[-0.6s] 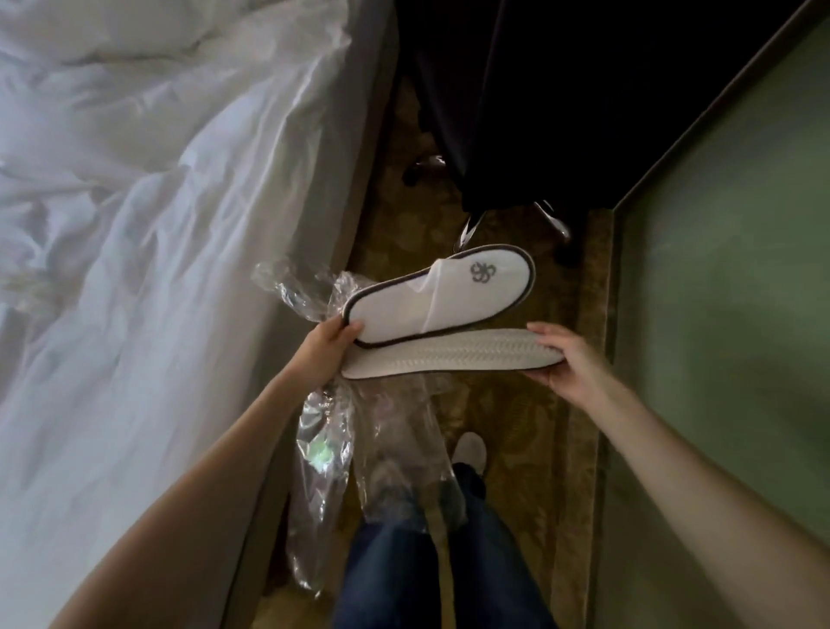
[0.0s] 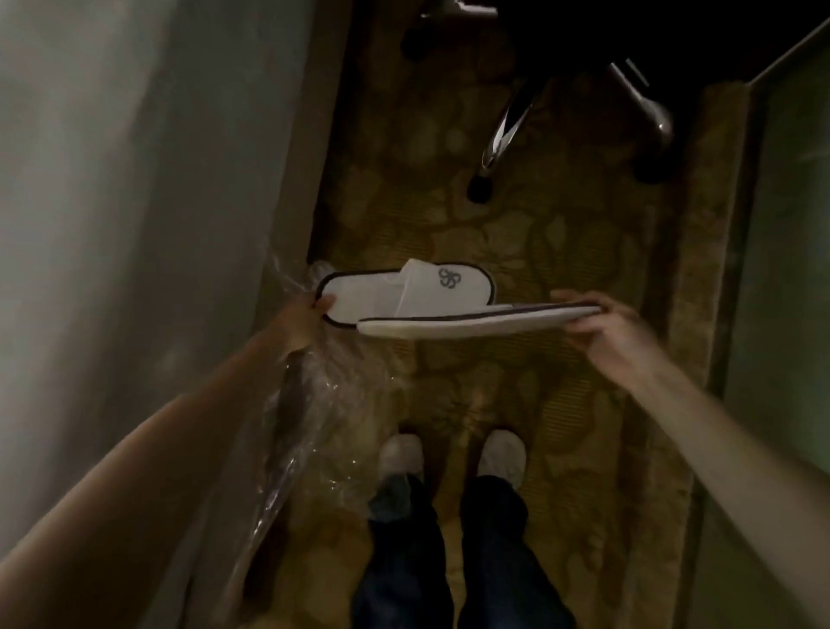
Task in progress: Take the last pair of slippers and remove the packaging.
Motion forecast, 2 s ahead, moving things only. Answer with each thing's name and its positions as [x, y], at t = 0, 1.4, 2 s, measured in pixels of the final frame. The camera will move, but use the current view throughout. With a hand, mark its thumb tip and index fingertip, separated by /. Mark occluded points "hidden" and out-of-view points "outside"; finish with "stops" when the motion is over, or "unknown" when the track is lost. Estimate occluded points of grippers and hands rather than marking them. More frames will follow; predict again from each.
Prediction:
white slipper with dark trim: [477, 320] [409, 262] [409, 263]
clear plastic wrappers: [309, 415] [335, 369] [328, 377]
right hand: [565, 328]/[564, 301] [454, 273]/[458, 246] [456, 280]/[465, 259]

